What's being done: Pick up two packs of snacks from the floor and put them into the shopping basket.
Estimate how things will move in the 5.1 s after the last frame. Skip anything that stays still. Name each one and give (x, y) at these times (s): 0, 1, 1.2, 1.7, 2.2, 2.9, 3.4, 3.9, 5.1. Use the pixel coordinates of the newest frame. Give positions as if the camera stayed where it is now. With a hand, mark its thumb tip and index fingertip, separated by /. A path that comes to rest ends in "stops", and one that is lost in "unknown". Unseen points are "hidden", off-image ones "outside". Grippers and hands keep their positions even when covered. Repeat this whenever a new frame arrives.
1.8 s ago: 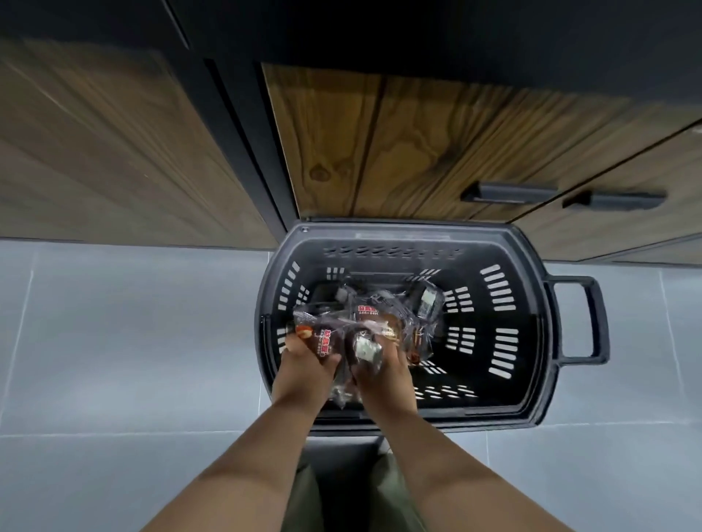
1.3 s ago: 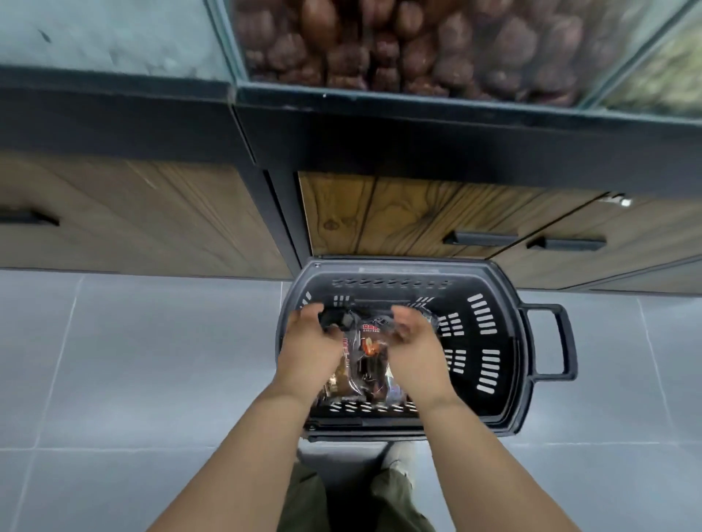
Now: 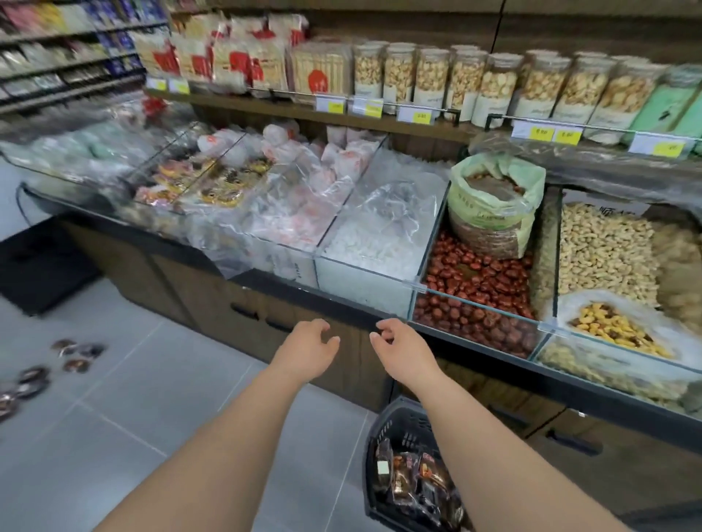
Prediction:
left hand: (337, 335)/(326, 324) (12, 369)/(9, 372) outside outside outside outside outside outside outside
right hand: (370, 330)/(375, 320) (62, 357)/(78, 344) (43, 341)/(53, 330) outside outside outside outside outside outside

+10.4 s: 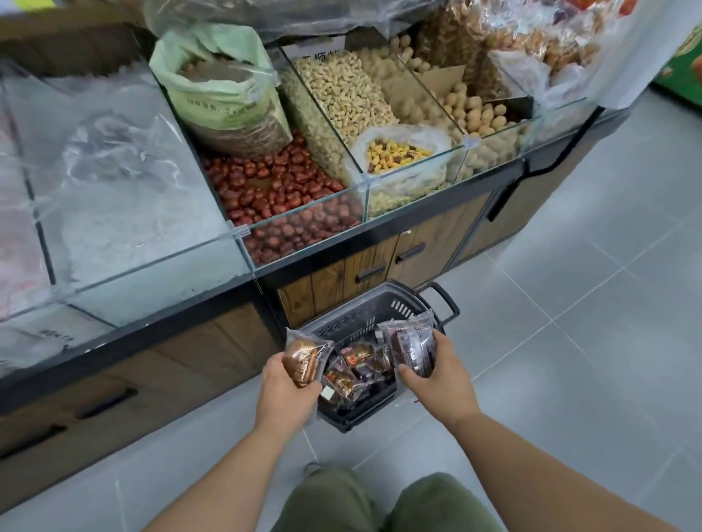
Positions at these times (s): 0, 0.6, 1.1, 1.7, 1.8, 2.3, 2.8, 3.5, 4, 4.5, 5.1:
golden brown snack pack: (304, 359) (332, 353) (354, 354) (342, 375) (340, 376) (353, 374) (353, 374) (353, 374) hidden hidden hidden
dark purple snack pack: (410, 348) (410, 317) (405, 321) (375, 354) (370, 358) hidden hidden hidden hidden hidden hidden
left hand: (317, 384)/(294, 360) (355, 365)/(319, 357) (369, 360)/(349, 361) (354, 380)/(338, 389) (354, 379)/(335, 389) (335, 367)/(326, 361) (319, 334)/(313, 328) (262, 393)/(254, 389) outside outside unknown
right hand: (398, 366)/(427, 328) (413, 336)/(416, 303) (403, 335)/(408, 308) (372, 369)/(377, 350) (368, 371)/(374, 352) (368, 352)/(361, 348) (354, 316)/(346, 308) (302, 326)/(292, 311) outside/(140, 496) outside outside

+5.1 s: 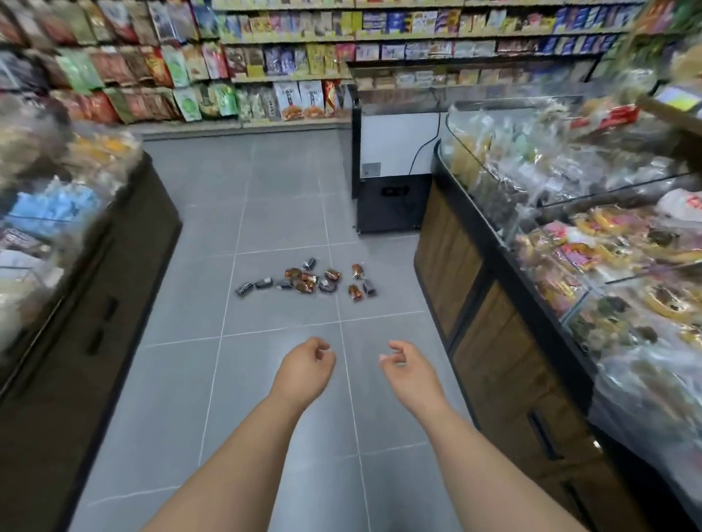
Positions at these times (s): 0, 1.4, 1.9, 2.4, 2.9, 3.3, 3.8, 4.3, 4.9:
brown snack pack with orange print: (355, 293) (355, 293) (355, 293) (355, 293) (355, 293) (352, 290) (351, 253) (359, 169) (376, 102)
dark brown snack pack: (370, 287) (370, 287) (370, 287) (370, 287) (370, 287) (366, 287) (365, 257) (376, 176) (402, 106)
left hand: (327, 348)/(327, 344) (349, 182)/(349, 185) (362, 189)/(357, 186) (355, 233)/(348, 231) (353, 273)/(349, 273) (361, 289)/(355, 285) (356, 252)/(350, 250) (362, 169)/(357, 165) (380, 106)/(375, 97)
right hand: (382, 354)/(388, 343) (382, 178)/(387, 177) (387, 190)/(386, 189) (374, 231)/(378, 229) (366, 269)/(371, 264) (362, 290)/(366, 280) (363, 259)/(368, 248) (373, 178)/(380, 165) (394, 107)/(408, 93)

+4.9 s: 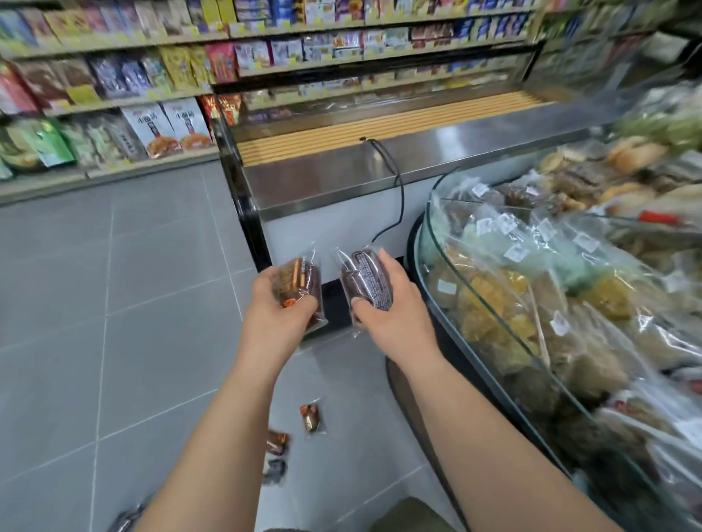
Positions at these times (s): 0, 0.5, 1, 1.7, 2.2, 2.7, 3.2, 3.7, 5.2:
brown snack pack with orange print: (298, 284) (352, 272) (612, 531) hidden hidden hidden hidden hidden hidden
dark brown snack pack: (367, 281) (449, 307) outside hidden hidden hidden hidden hidden hidden
left hand: (311, 297)/(290, 268) (361, 291)/(355, 244) outside/(633, 455) unknown
right hand: (352, 302)/(376, 246) (423, 319)/(485, 267) outside unknown

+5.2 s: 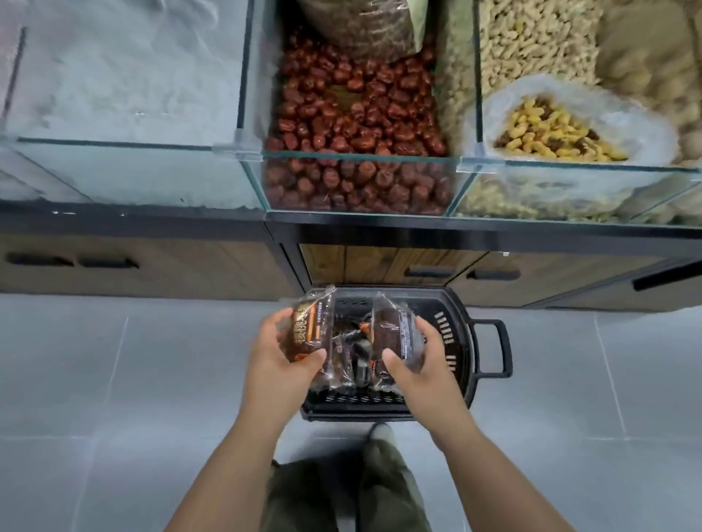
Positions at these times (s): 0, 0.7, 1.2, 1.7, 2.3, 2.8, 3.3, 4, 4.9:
brown snack pack with orange print: (310, 329) (325, 364) (335, 380) (335, 380) hidden hidden hidden hidden hidden
dark brown snack pack: (395, 340) (353, 368) (380, 379) (380, 379) hidden hidden hidden hidden hidden
left hand: (323, 355)/(305, 314) (327, 377)/(317, 366) (305, 351)/(308, 340) (195, 326)/(205, 314) unknown
right hand: (382, 351)/(410, 315) (338, 381)/(358, 355) (364, 360)/(368, 344) (251, 346)/(253, 301) outside unknown

